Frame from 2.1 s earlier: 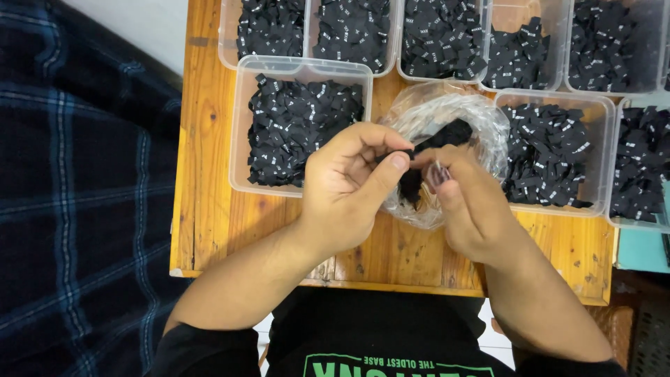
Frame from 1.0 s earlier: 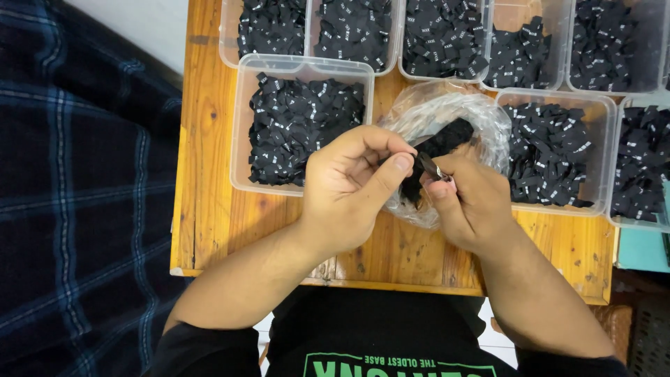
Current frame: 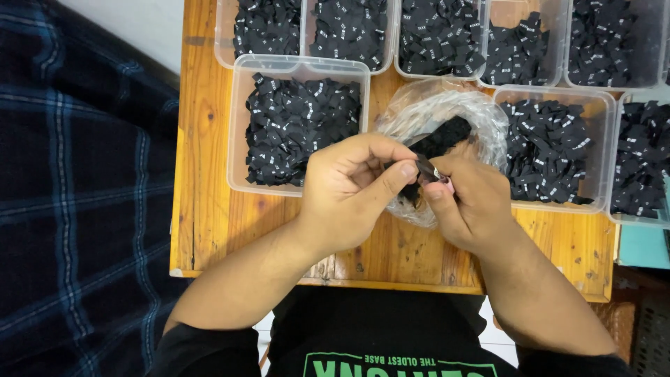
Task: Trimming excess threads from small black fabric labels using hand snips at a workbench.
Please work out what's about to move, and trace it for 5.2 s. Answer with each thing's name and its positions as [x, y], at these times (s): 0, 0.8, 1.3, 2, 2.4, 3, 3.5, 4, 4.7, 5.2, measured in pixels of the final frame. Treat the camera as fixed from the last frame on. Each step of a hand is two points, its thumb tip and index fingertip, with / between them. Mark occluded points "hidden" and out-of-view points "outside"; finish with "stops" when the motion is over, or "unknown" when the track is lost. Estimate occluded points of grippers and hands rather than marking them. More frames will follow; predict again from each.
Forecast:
pink-handled thread snips: [437, 176] [430, 177] [435, 201] [441, 205] [463, 214] [480, 215] [491, 203] [491, 188] [485, 185] [484, 182]
small black fabric label: [416, 162] [411, 156] [420, 158] [429, 173] [439, 190] [440, 190] [461, 175] [462, 179] [443, 193] [442, 190]
left hand: [411, 166]/[413, 162] [409, 161]/[410, 163] [417, 165]/[414, 156] [426, 178]/[425, 176] [432, 184]/[443, 186] [424, 185]/[454, 179] [429, 191]/[462, 168] [439, 196]/[466, 168] [437, 193]/[442, 189] [434, 193]/[435, 189]
right hand: [435, 185]/[425, 175] [430, 184]/[423, 190] [443, 191]/[421, 219] [447, 198]/[423, 230] [476, 209]/[441, 228] [495, 213]/[455, 223] [461, 207]/[454, 192] [455, 192]/[457, 200] [450, 193]/[451, 199] [456, 193]/[445, 189]

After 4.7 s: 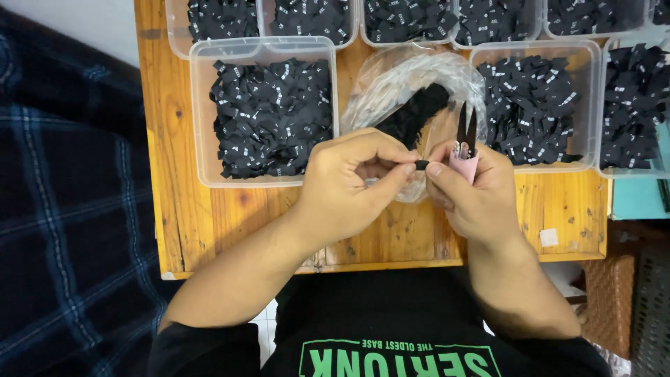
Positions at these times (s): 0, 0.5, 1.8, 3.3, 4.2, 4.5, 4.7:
pink-handled thread snips: [465, 152] [463, 149] [459, 155] [422, 179] stops
small black fabric label: [421, 164] [419, 162] [420, 162] [397, 152] stops
left hand: [412, 165]/[417, 161] [410, 166]/[410, 161] [414, 165]/[414, 147] [393, 153]/[385, 130] [395, 155]/[392, 130] stops
right hand: [429, 165]/[432, 170] [435, 164]/[424, 160] [431, 169]/[424, 160] [422, 188]/[410, 178] [420, 184]/[412, 169] stops

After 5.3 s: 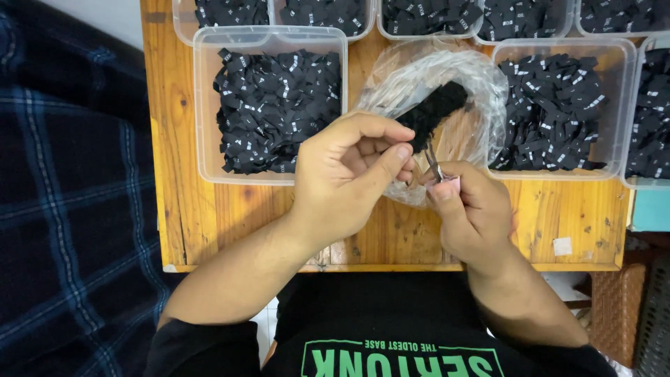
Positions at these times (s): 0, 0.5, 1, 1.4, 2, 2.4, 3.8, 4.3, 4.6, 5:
pink-handled thread snips: [440, 179] [435, 179] [436, 180] [437, 183] [440, 199] [441, 195] [441, 193] stops
small black fabric label: [415, 143] [410, 141] [411, 143] [416, 150] [423, 159] [421, 156] [428, 171] stops
left hand: [408, 149]/[412, 136] [406, 147]/[399, 134] [408, 150]/[402, 137] [412, 159]/[409, 141] [419, 170]/[421, 153] [416, 166]/[420, 149] [424, 175]/[417, 145] [422, 172]/[415, 142] stops
right hand: [440, 187]/[426, 180] [437, 184]/[422, 182] [436, 185]/[423, 184] [443, 190]/[425, 198] [449, 204]/[425, 219] [450, 199]/[425, 214] [442, 199]/[429, 190] stops

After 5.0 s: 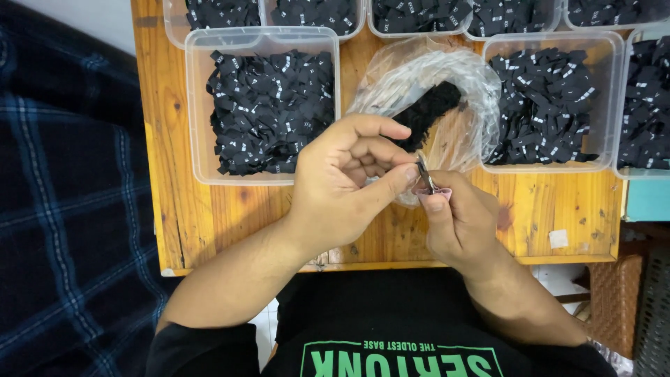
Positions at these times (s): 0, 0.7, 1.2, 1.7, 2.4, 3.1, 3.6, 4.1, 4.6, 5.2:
right hand: [432, 198]/[420, 183] [435, 196]/[421, 188] [435, 196]/[421, 190] [434, 194]/[422, 189] [433, 193]/[421, 188] [434, 194]/[421, 189] [432, 193]/[421, 188] [431, 194]/[420, 185] [432, 193]/[421, 186] [428, 184]/[417, 186]

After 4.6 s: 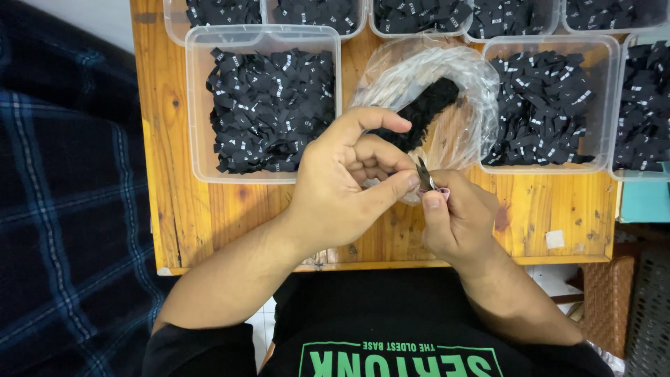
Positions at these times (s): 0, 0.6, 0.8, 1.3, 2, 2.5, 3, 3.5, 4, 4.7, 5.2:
pink-handled thread snips: [430, 184] [426, 178] [421, 173] [434, 175] [444, 175] [465, 156] [468, 149] [470, 145] [485, 139] [471, 146] [482, 167]
small black fabric label: [418, 171] [412, 164] [408, 160] [412, 159] [408, 147] [413, 153] [423, 159] [423, 155] [431, 148] [421, 160] [300, 78]
left hand: [417, 176]/[408, 129] [415, 169]/[401, 124] [406, 163]/[393, 120] [409, 163]/[395, 126] [398, 154]/[408, 140] [400, 177]/[423, 142] [406, 171]/[428, 153] [407, 169]/[427, 150] [411, 167]/[418, 145] [406, 161]/[413, 152] [186, 9]/outside
right hand: [432, 193]/[421, 186] [428, 184]/[417, 185] [425, 178]/[417, 191] [441, 173]/[433, 201] [452, 176]/[427, 190] [437, 164]/[435, 161] [432, 160]/[437, 166] [434, 156]/[435, 162] [451, 148]/[447, 159] [439, 156]/[435, 165] [472, 179]/[447, 136]

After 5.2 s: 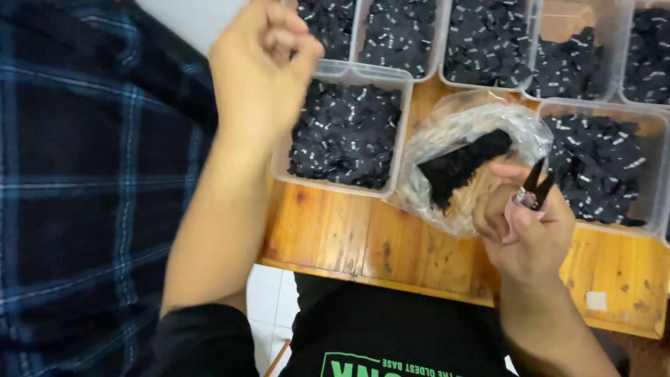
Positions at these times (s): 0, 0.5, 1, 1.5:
small black fabric label: [378, 104] [301, 37] hidden hidden
left hand: [305, 43]/[300, 30] [312, 38]/[318, 28] [303, 95]/[312, 109] [319, 95]/[321, 92]

